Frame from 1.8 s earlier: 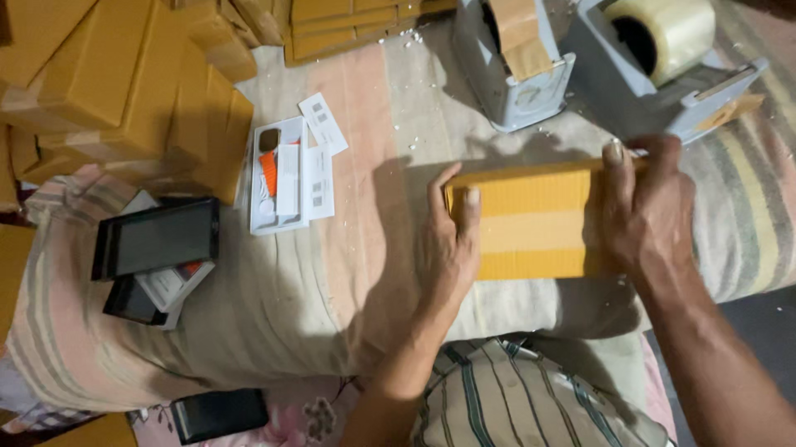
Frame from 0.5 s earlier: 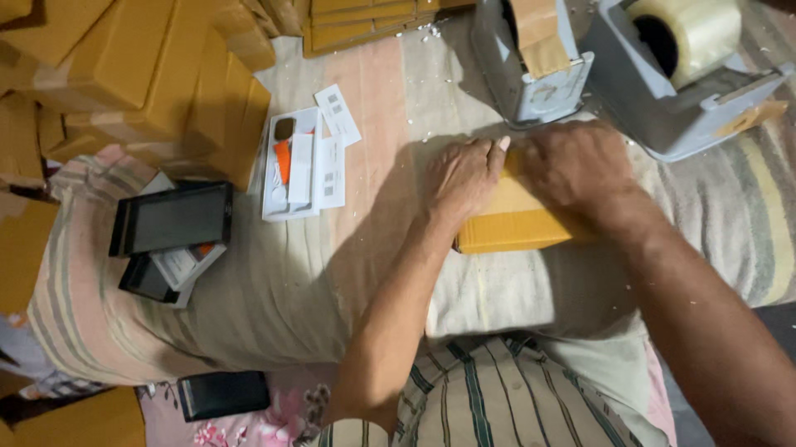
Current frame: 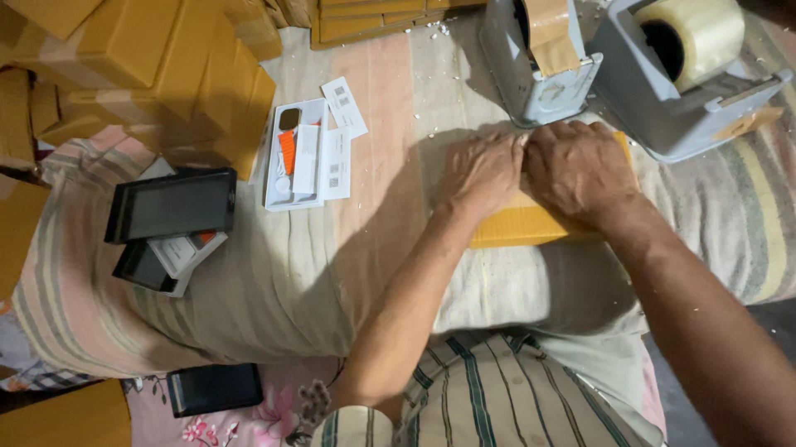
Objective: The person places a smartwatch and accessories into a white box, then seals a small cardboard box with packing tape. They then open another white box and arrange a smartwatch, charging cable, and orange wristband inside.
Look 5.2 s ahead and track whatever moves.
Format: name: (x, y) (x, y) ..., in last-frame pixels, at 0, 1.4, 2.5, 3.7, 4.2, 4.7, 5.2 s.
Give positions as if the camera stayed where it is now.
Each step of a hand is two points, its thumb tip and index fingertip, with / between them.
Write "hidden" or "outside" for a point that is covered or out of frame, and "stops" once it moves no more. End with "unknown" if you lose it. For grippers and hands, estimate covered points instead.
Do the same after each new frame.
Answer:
small taped yellow cardboard box: (537, 195) (542, 185) (558, 197) (547, 201) (554, 197) (561, 192) (566, 237)
left hand: (518, 139)/(510, 148) (507, 252)/(475, 180) (382, 217)/(402, 176) (473, 182)/(459, 147) (456, 206)/(457, 175) (515, 217)/(482, 169) (519, 181)/(492, 128)
right hand: (525, 165)/(543, 154) (590, 240)/(601, 166) (436, 226)/(461, 168) (575, 204)/(589, 153) (515, 249)/(519, 170) (579, 266)/(626, 175) (590, 268)/(593, 243)

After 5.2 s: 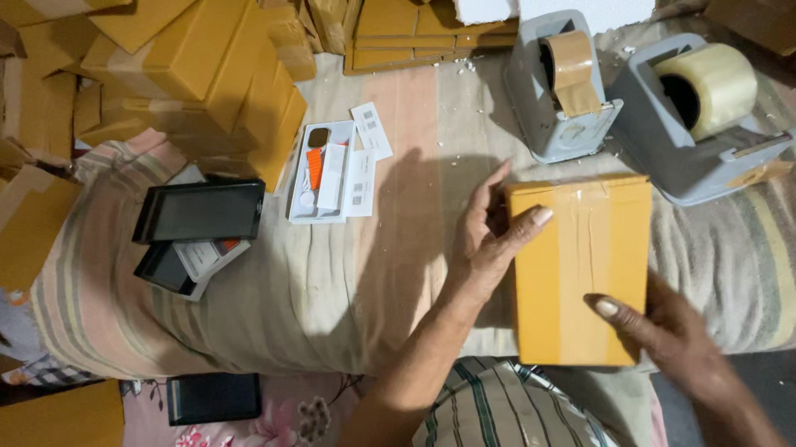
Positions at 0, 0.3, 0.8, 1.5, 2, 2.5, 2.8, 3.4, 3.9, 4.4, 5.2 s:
small taped yellow cardboard box: (581, 271) (566, 292) (563, 276) stops
strip of brown tape: hidden hidden hidden (577, 108) (594, 129) (590, 138) (588, 147) (583, 164) (570, 179) (574, 185) (557, 202)
left hand: (541, 214)/(515, 163) (538, 224)/(517, 188) (522, 179)/(479, 150) (572, 60)/(549, 97) (550, 97)/(534, 117) (587, 111)/(582, 136) (579, 113)/(573, 147) (584, 124)/(579, 145) (578, 155)/(557, 169) (551, 186)/(543, 170) (529, 213)/(523, 192)
right hand: (601, 303)/(603, 279) (583, 323)/(580, 303) (625, 260)/(660, 223) (587, 107)/(610, 84) (605, 135)/(631, 122) (603, 145)/(616, 140) (599, 154)/(616, 148) (594, 170)/(611, 164) (580, 186)/(604, 176) (598, 192)/(596, 128) (574, 204)/(565, 118)

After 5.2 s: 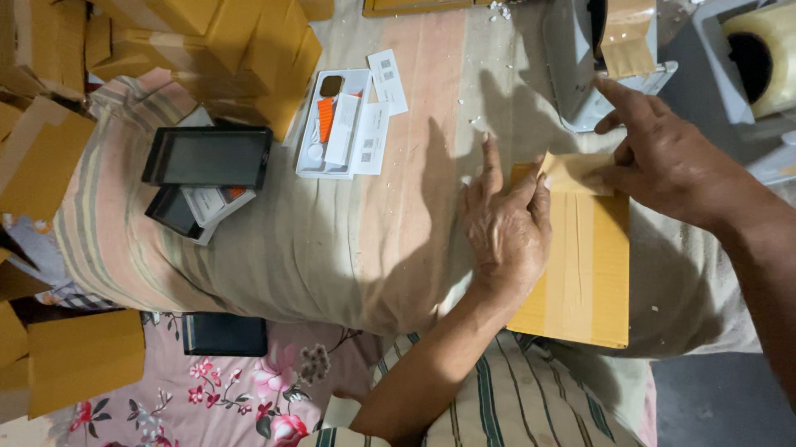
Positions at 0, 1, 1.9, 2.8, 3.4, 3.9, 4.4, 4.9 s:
small taped yellow cardboard box: (572, 255) (619, 196) (613, 206) (634, 245) (632, 242) (625, 225) (636, 220) (625, 220)
strip of brown tape: (580, 174) (630, 159) (605, 220) (621, 277) (616, 274) (608, 252) (618, 246) (604, 242)
left hand: (547, 185)/(543, 160) (616, 174)/(574, 117) (544, 177)/(534, 155) (572, 267)/(560, 193) (545, 251)/(567, 188) (573, 256)/(552, 181) (602, 264)/(551, 181) (584, 214)/(545, 179)
right hand: (598, 178)/(604, 78) (624, 179)/(711, 114) (708, 190)/(704, 178) (730, 298)/(737, 239) (763, 279)/(735, 232) (629, 278)/(734, 217) (657, 275)/(730, 209) (650, 213)/(730, 187)

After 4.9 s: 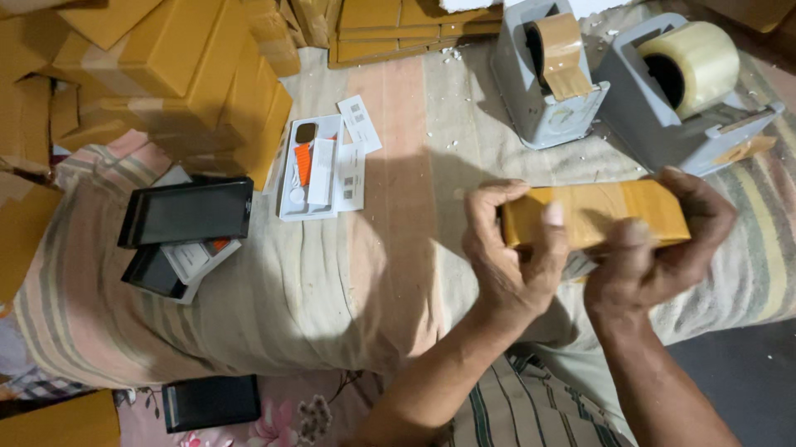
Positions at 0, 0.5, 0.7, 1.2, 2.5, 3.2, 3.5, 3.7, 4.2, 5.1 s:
small taped yellow cardboard box: (595, 219) (559, 221) (539, 224) (487, 244) (539, 225) (535, 221) (527, 221) (533, 220) (534, 215) (526, 214)
left hand: (560, 216)/(519, 191) (492, 204)/(497, 192) (442, 187)/(475, 173) (372, 225)/(402, 205) (493, 184)/(482, 178) (495, 176)/(493, 180) (482, 167)/(475, 177) (493, 223)/(482, 173) (492, 273)/(495, 195) (489, 268)/(459, 186)
right hand: (615, 208)/(673, 178) (559, 246)/(605, 204) (559, 254)/(612, 218) (434, 267)/(448, 209) (548, 182)/(571, 172) (506, 176)/(516, 173) (527, 184)/(535, 179) (533, 221)/(559, 163) (520, 261)/(524, 183) (561, 272)/(575, 168)

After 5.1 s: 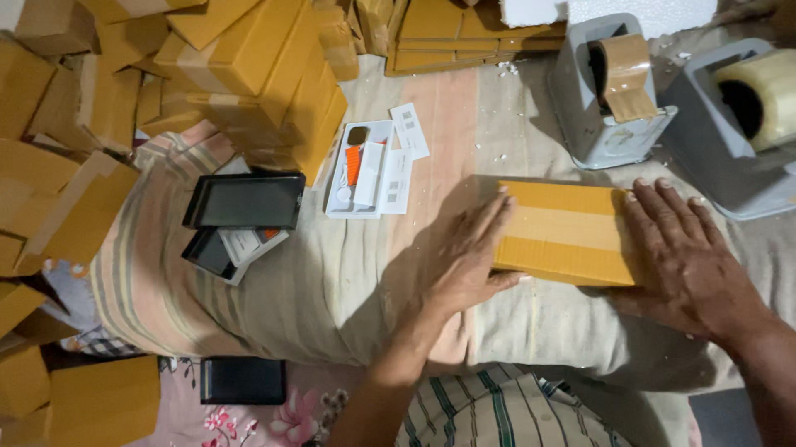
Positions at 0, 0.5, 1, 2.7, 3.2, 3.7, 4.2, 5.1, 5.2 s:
small taped yellow cardboard box: (572, 233) (567, 233) (573, 260) outside outside hidden hidden hidden hidden
white watch box tray: (358, 169) (358, 169) (358, 169) (358, 169) (358, 169) (358, 169) (360, 164) (523, 183) (523, 184)
smartwatch body: (357, 135) (357, 135) (357, 135) (357, 135) (357, 135) (357, 135) (352, 140) (450, 148) (462, 149)
orange wristband: (352, 164) (352, 164) (352, 164) (352, 164) (352, 164) (352, 164) (346, 163) (446, 179) (459, 181)
white paper strap sleeve: (369, 174) (369, 174) (369, 174) (369, 174) (369, 174) (369, 174) (365, 171) (436, 192) (446, 195)
left hand: (529, 284)/(506, 199) (546, 183)/(538, 184) (527, 243)/(510, 221) (542, 243)/(538, 223) (539, 245)/(534, 231) (436, 204)/(416, 189) (383, 193)/(331, 163) (461, 237)/(455, 232) (438, 208)/(427, 195)
right hand: (606, 298)/(632, 191) (559, 206)/(574, 198) (635, 271)/(693, 222) unknown

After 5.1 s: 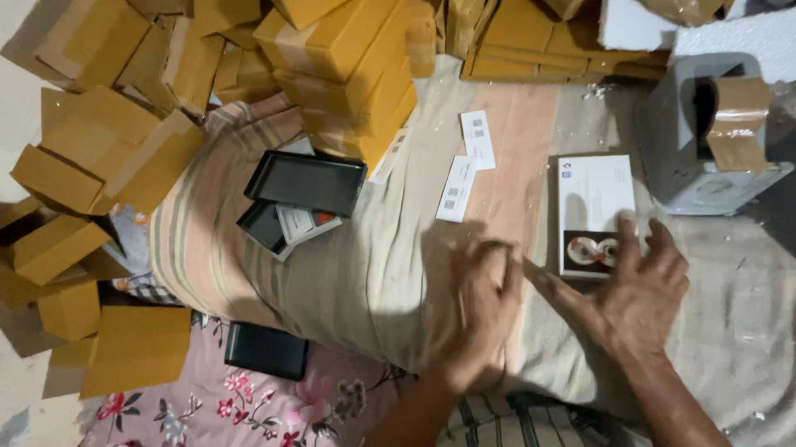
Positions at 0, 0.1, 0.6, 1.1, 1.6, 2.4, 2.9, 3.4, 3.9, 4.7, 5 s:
white watch box tray: (596, 214) (594, 214) (727, 219) (649, 236) (552, 244) (562, 240) (585, 241) stops
smartwatch body: (521, 163) (534, 166) (607, 184) (607, 184) (607, 184) (628, 188) (676, 262) (680, 263) (632, 255) (624, 265) (620, 261)
orange wristband: (510, 192) (524, 196) (604, 221) stops
white QR code card: (476, 140) (476, 140) (486, 127) (454, 185) stops
white QR code card: (456, 189) (456, 189) (449, 216) (442, 242) (432, 227) stops
white paper strap sleeve: (504, 207) (515, 212) (586, 245) (586, 245) (586, 245) hidden hidden hidden hidden hidden hidden
left hand: (519, 257)/(512, 250) (499, 222)/(489, 207) (491, 149)/(480, 126) (462, 195)/(448, 174) (506, 220)/(499, 205) (529, 235)/(522, 217) (543, 250)/(551, 231) (602, 237)/(639, 231) (604, 238)/(625, 231) (565, 210)/(687, 224) (556, 204)/(688, 212)
right hand: (551, 281)/(626, 225) (542, 273)/(610, 223) (750, 299)/(722, 243) (740, 298)/(639, 255) (606, 309)/(596, 321) (622, 197)/(628, 183) (772, 262)/(672, 234) outside/(682, 234) (792, 298)/(662, 231) outside/(715, 246) outside/(704, 249)

